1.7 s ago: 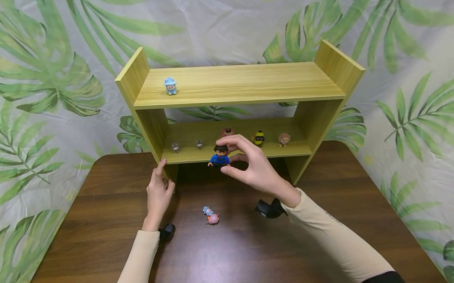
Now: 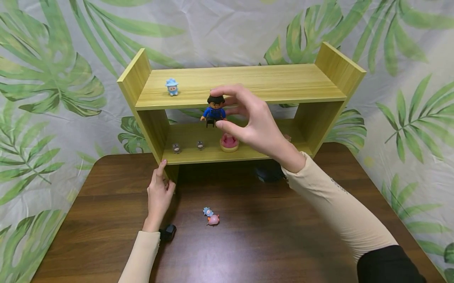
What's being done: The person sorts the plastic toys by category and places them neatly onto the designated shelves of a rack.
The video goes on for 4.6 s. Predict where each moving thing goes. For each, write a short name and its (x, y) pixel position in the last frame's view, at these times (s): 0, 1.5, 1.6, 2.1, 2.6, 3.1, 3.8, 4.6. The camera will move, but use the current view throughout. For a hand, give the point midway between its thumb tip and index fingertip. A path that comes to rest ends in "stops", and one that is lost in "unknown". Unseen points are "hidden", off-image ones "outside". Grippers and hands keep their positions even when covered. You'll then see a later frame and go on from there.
black-haired toy figure in blue shirt: (214, 112) (203, 81) stops
right hand: (217, 111) (205, 78) (205, 77) (206, 79) (206, 79) (215, 77) (227, 98) (230, 138)

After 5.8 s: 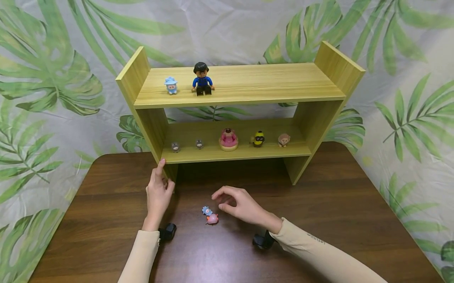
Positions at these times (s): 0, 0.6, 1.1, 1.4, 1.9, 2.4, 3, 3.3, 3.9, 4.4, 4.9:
round pink toy bird: (212, 219) (212, 219) (213, 220) (213, 222) (214, 224) (218, 225) (224, 209) (226, 201) (231, 185) (235, 171) (240, 157)
right hand: (219, 202) (215, 212) (213, 218) (213, 221) (215, 222) (219, 224) (224, 208) (226, 200) (230, 185) (236, 171) (241, 156)

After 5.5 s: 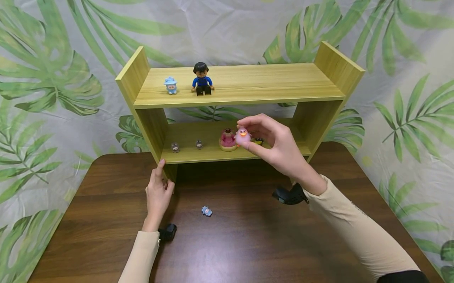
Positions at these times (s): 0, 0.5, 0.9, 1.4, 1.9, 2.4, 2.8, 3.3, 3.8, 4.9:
round pink toy bird: (243, 137) (245, 117) (247, 101) (244, 86) stops
right hand: (243, 136) (246, 116) (249, 99) (245, 84) (242, 80) (240, 81) (240, 80) (251, 80) (263, 88) (247, 138)

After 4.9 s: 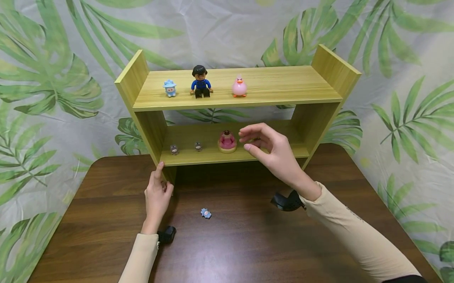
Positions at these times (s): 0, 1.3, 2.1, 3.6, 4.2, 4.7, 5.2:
small light blue figurine: (206, 213) (206, 213) (206, 213) (208, 215) (211, 214) (221, 207) (239, 193)
right hand: (246, 140) (219, 186) (213, 205) (209, 216) (212, 213) (221, 206) (238, 193)

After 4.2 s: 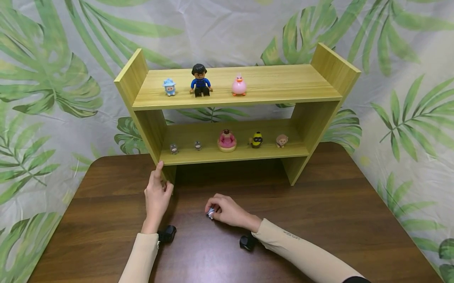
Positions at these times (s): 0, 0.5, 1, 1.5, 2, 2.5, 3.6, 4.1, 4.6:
small light blue figurine: (211, 213) (221, 206) (239, 192) (251, 178) (263, 160) (274, 140) (285, 104) (284, 90) (282, 84)
right hand: (212, 212) (221, 205) (238, 192) (252, 176) (264, 159) (276, 140) (287, 103) (285, 88) (282, 82)

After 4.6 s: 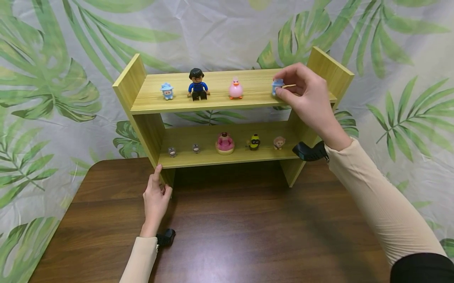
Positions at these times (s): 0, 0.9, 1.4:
right hand: (278, 85) (276, 85) (290, 88)

